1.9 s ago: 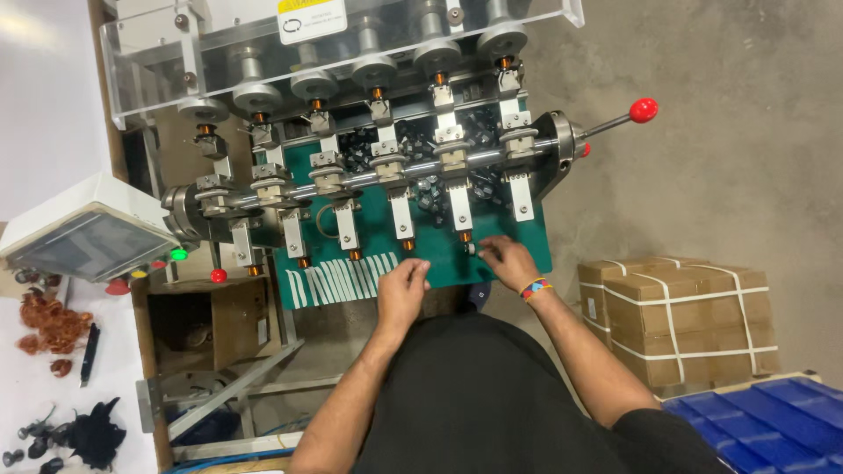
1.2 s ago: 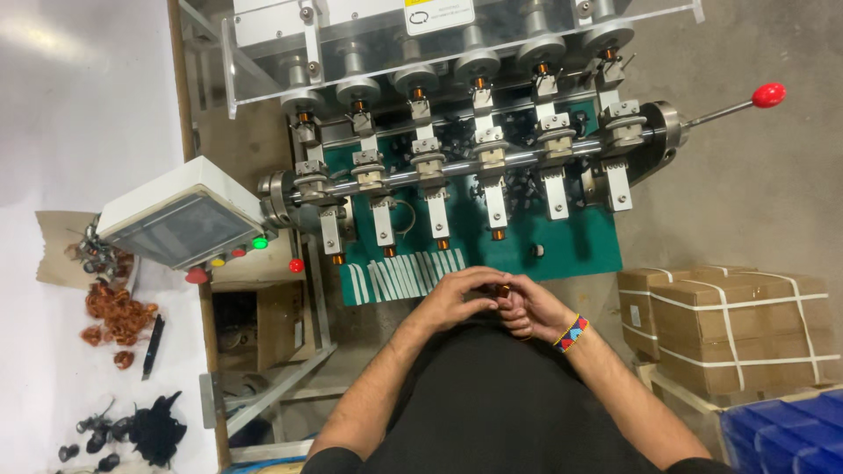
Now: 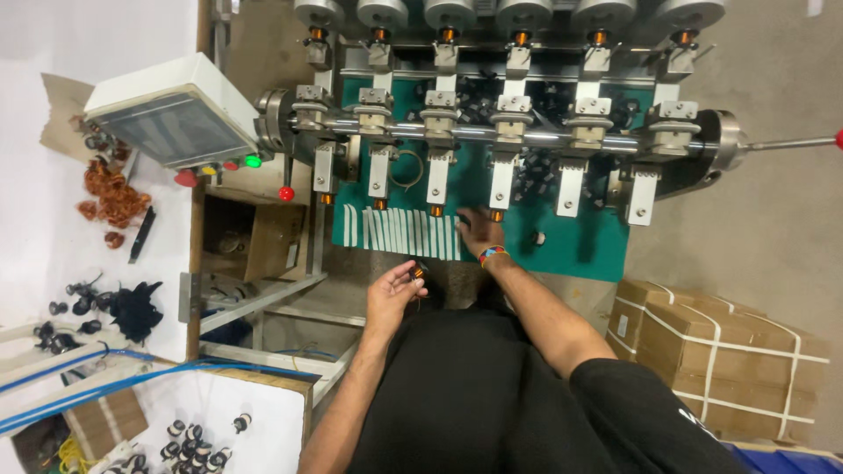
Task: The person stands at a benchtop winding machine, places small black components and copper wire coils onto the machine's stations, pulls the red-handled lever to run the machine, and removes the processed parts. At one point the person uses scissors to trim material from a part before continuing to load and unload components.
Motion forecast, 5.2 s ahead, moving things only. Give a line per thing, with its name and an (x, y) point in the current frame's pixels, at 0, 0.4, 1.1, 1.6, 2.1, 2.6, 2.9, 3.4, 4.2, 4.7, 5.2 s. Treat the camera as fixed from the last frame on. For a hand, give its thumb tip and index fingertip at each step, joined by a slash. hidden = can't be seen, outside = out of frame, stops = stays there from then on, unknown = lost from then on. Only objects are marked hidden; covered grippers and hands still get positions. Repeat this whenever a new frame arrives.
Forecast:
taped copper coil bobbin: (418, 273) (426, 253) (465, 267) (476, 264) (534, 270) (544, 238) stops
taped copper coil bobbin: (497, 215) (497, 215) (497, 215) (497, 215) (497, 215) (497, 215) (499, 221) (461, 252) (445, 245) (407, 263) (435, 250)
white tape strip: (457, 238) (429, 274) (469, 279) (481, 268) hidden hidden hidden hidden hidden hidden hidden
white tape strip: (449, 237) (449, 237) (449, 237) (449, 237) (449, 237) (449, 237) (449, 237) (449, 237) (449, 237) (446, 242) (444, 274)
left hand: (417, 282)/(413, 262) (429, 264)/(427, 241) (453, 265)/(468, 259) (471, 276)/(478, 234) (497, 233)/(485, 231) (452, 226)/(452, 227) (494, 239)/(496, 238) (465, 259)/(475, 235) (446, 255)/(442, 234) (416, 273)/(413, 252) (440, 265)/(448, 237)
right hand: (449, 216)/(453, 199) (440, 277)/(438, 263) (482, 284)/(483, 279) (487, 262)/(490, 250) (530, 267)/(533, 260) (531, 251)/(540, 231) (504, 204)/(488, 217) (489, 257)/(473, 277) (463, 268)/(466, 257) (444, 224)/(448, 220) (453, 258)/(457, 243)

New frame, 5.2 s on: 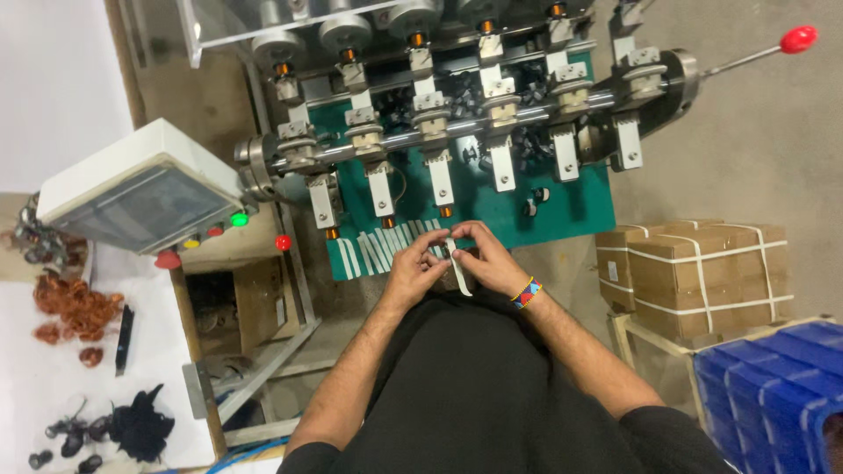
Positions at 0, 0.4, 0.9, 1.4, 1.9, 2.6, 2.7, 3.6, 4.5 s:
taped copper coil bobbin: (445, 249) (469, 243) (490, 244) (513, 248) (536, 204) stops
taped copper coil bobbin: (445, 211) (445, 211) (445, 211) (445, 211) (445, 211) (471, 254) (475, 249) (480, 235) (382, 252)
white tape strip: (458, 269) (481, 257) (498, 243) hidden hidden hidden hidden hidden hidden
left hand: (445, 263)/(444, 235) (467, 254)/(469, 234) (484, 260)/(474, 222) (488, 240)/(475, 233) (406, 219)/(405, 214) (469, 272)/(473, 239) (471, 263)/(479, 234) (475, 246)/(466, 221) (378, 263)/(376, 240)
right hand: (456, 253)/(455, 237) (486, 269)/(483, 275) (501, 237)/(495, 228) (514, 251)/(510, 242) (507, 218)/(509, 206) (474, 234)/(481, 266) (479, 231)/(485, 262) (484, 268)/(483, 269) (456, 280)/(452, 293)

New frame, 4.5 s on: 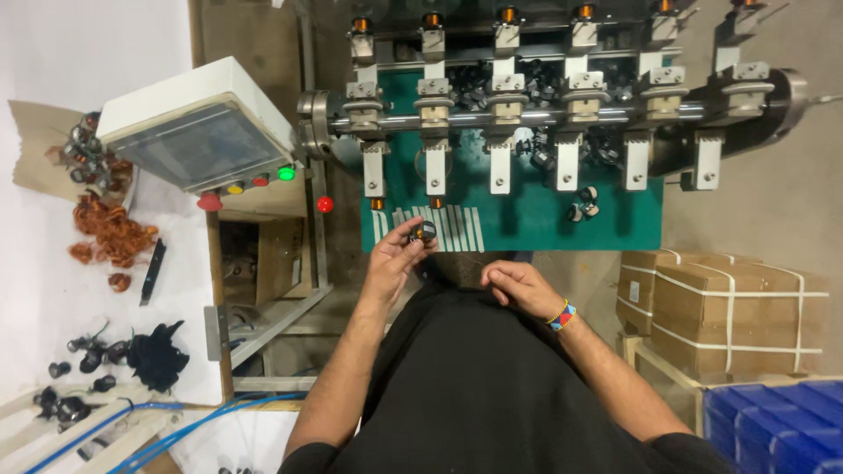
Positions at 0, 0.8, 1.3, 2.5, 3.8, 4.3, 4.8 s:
taped copper coil bobbin: (425, 232) (492, 231) (446, 263) (518, 245) (557, 218) stops
taped copper coil bobbin: (436, 201) (436, 201) (436, 201) (436, 201) (436, 201) (473, 241) (524, 237)
white tape strip: (478, 229) (478, 229) (473, 228) (522, 242) hidden hidden hidden
left hand: (416, 242)/(418, 218) (487, 242)/(479, 222) (447, 273)/(438, 254) (512, 253)/(517, 231) (411, 203)/(414, 207) (458, 263)/(466, 238) (500, 239)/(506, 218)
right hand: (492, 273)/(484, 285) (502, 270)/(496, 272) (461, 204)/(462, 204) (535, 236)/(537, 226) (460, 230)/(461, 204) (477, 228)/(477, 260) (521, 245)/(516, 247)

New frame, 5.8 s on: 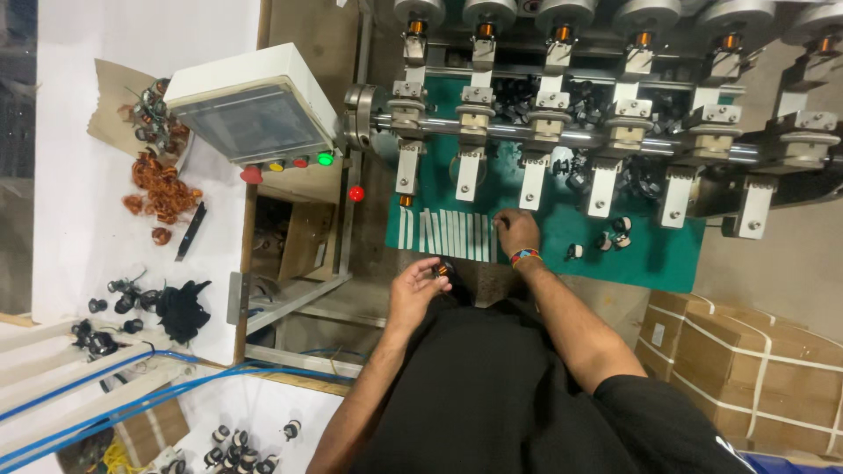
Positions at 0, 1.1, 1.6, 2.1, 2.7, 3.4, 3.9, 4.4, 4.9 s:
taped copper coil bobbin: (443, 270) (557, 271) (536, 272) (561, 257) (566, 233) stops
taped copper coil bobbin: (406, 200) (406, 200) (406, 200) (407, 200) (408, 201) (496, 254) (539, 271) (489, 257) (442, 266)
white tape strip: (494, 240) (564, 273) (540, 272) hidden hidden hidden hidden hidden hidden
left hand: (442, 280)/(438, 260) (531, 265)/(542, 256) (534, 283)/(528, 244) (428, 188)/(414, 183) (417, 210)/(425, 211) (490, 264)/(497, 241) (518, 279)/(520, 258) (483, 264)/(477, 246) (446, 278)/(445, 257)
right hand: (488, 214)/(491, 208) (564, 264)/(568, 258) (544, 262)/(542, 255) (559, 253)/(561, 248) (428, 199)/(415, 196) (511, 235)/(512, 270) (552, 261)/(550, 257) (489, 289)/(491, 297) (481, 218)/(482, 215)

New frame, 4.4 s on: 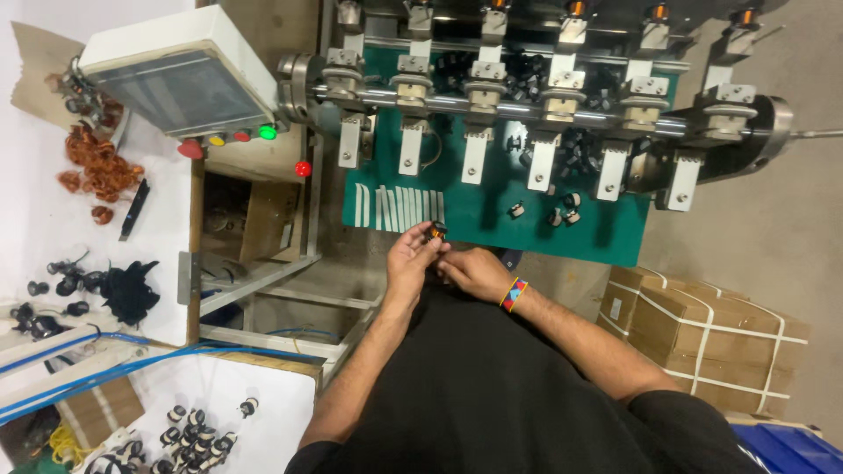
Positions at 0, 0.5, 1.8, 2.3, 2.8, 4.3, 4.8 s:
taped copper coil bobbin: (436, 232) (396, 243) (485, 241) (473, 244) (550, 220) hidden hidden
white tape strip: (441, 205) (442, 218) (486, 236) hidden hidden hidden hidden
left hand: (436, 241)/(431, 223) (401, 255)/(400, 234) (479, 246)/(485, 229) (481, 247)/(469, 217) (474, 207)/(458, 166) unknown
right hand: (441, 265)/(443, 273) (436, 195)/(436, 191) (509, 229)/(509, 223) (490, 250)/(485, 234) (542, 230)/(552, 222) (553, 357)/(552, 353) (540, 357)/(540, 352)

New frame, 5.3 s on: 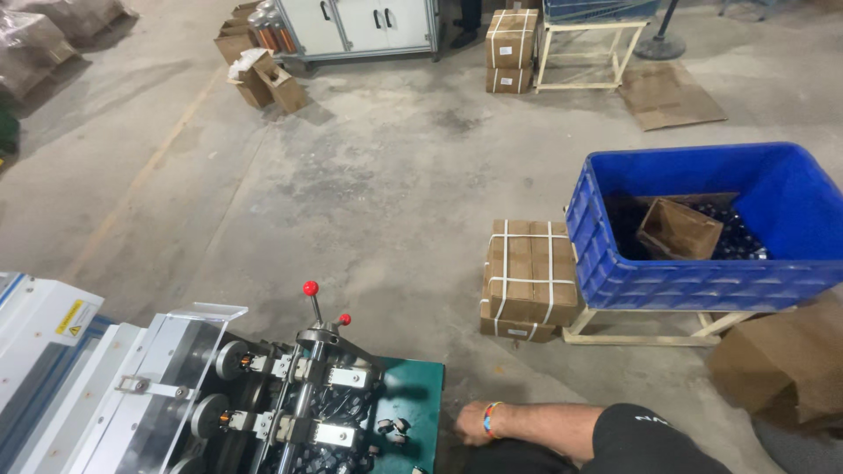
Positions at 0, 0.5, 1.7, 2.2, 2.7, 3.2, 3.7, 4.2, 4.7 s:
bunch of black bobbins: hidden hidden outside (394, 437) (394, 471) outside (383, 470) outside outside
black bobbin: hidden hidden hidden hidden hidden hidden (392, 452) (372, 433) (372, 427)
left hand: (373, 457)/(358, 443) (394, 404)/(384, 394) (418, 466)/(405, 470) (402, 431)/(384, 428) (400, 455)/(378, 455) (396, 462)/(371, 459) (390, 463)/(373, 461) outside outside
right hand: (463, 445)/(461, 438) (396, 454)/(383, 451) (378, 398)/(375, 403) (397, 426)/(386, 425) (392, 423)/(395, 441) (392, 452)/(393, 450) (399, 448)/(395, 449) (376, 436)/(372, 433) outside

